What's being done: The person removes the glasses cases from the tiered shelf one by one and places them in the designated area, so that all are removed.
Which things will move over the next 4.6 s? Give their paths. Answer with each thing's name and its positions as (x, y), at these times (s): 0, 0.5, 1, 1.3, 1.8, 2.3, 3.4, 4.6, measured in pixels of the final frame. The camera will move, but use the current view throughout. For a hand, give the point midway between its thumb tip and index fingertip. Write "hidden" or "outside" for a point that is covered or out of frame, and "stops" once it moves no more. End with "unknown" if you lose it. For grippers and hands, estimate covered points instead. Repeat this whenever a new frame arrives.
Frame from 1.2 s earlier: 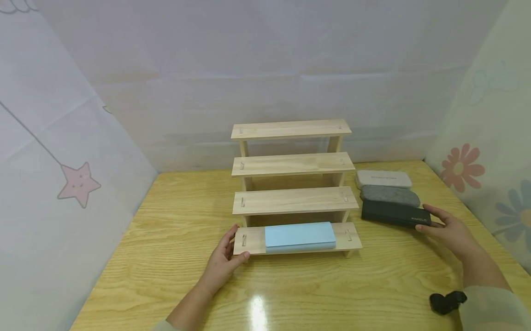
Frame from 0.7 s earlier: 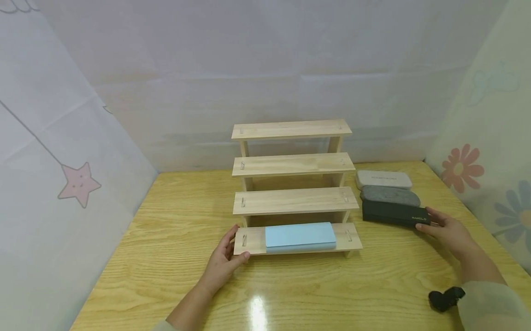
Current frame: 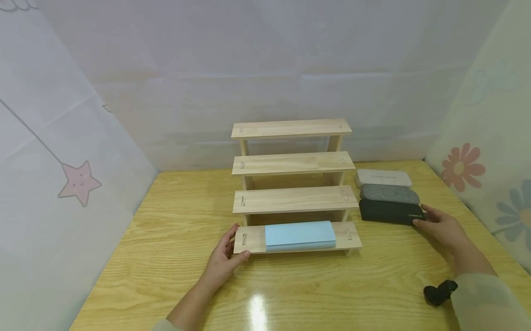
right hand: (411, 211) (408, 212) (407, 209) (406, 206) (407, 199) (385, 203) (320, 233) (314, 235)

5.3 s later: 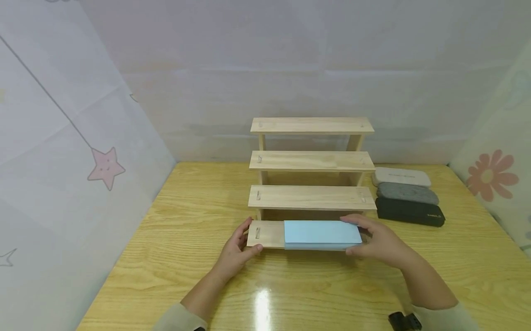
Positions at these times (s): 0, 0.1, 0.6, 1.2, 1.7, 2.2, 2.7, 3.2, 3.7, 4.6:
light blue glasses case: (322, 234) (326, 233) (353, 224) (382, 217) (406, 215) (426, 217) (419, 229) (416, 234) stops
right hand: (336, 234) (340, 232) (369, 224) (399, 220) (424, 223) (444, 226) (436, 236) (435, 240) (430, 239) (434, 234)

